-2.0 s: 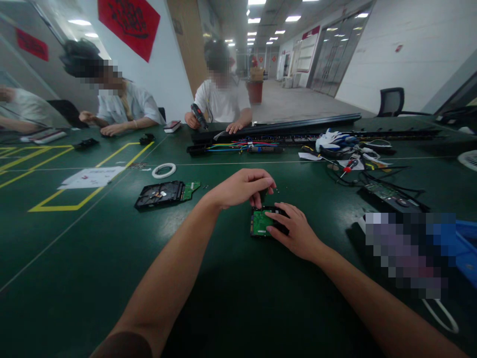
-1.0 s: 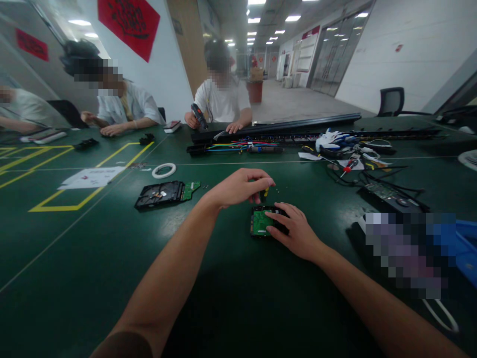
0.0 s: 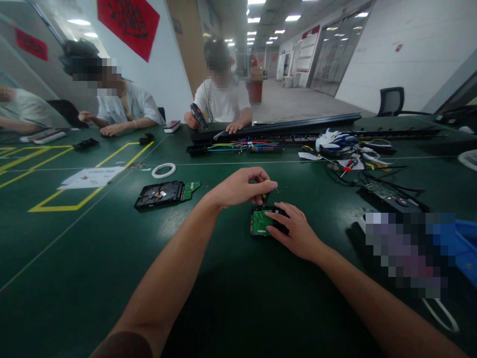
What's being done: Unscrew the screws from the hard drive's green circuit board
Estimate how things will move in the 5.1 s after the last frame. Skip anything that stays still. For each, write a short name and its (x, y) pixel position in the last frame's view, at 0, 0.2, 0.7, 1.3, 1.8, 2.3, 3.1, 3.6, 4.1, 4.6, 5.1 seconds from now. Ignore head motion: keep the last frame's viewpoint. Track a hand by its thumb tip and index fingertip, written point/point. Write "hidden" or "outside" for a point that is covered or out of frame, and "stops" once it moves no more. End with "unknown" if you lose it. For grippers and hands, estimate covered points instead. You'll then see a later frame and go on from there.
left hand: (279, 185)/(271, 187) (276, 183)/(275, 187) (270, 176)/(272, 185) (276, 181)/(280, 186) (273, 176)/(273, 185) (276, 182)/(274, 184) (272, 176)/(272, 184) (274, 178)/(265, 187) (276, 175)/(272, 190) (272, 178)/(273, 187) (275, 181)/(267, 190)

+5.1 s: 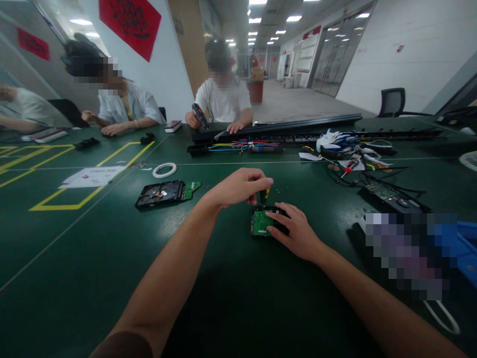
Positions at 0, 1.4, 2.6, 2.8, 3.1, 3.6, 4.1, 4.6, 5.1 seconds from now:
left hand: (275, 181)/(267, 190) (279, 181)/(269, 190) (275, 181)/(274, 185) (276, 181)/(276, 189) (271, 176)/(275, 187) (277, 180)/(276, 186) (275, 178)/(275, 189) (273, 177)/(274, 184) (273, 179)/(279, 182)

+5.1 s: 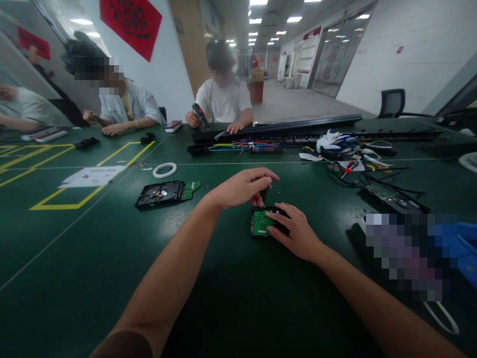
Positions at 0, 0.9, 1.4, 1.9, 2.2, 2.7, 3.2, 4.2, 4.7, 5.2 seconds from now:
left hand: (274, 180)/(279, 183) (277, 183)/(274, 186) (282, 191)/(270, 192) (282, 189)/(269, 199) (281, 191)/(281, 194) (271, 188)/(282, 187) (275, 187)/(285, 188) (270, 183)/(280, 186) stops

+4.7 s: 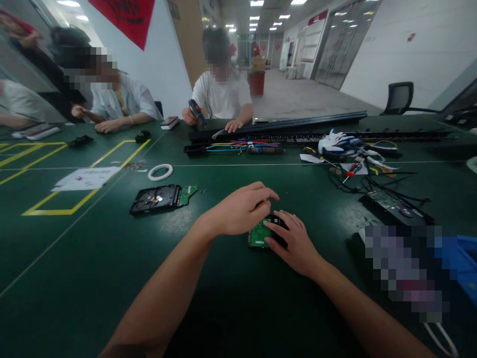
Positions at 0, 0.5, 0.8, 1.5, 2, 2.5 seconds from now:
right hand: (269, 239)/(265, 224) (269, 239)/(264, 224) (269, 239)/(264, 224) (269, 240)/(265, 224) (268, 240)/(265, 223) (267, 241)/(271, 213)

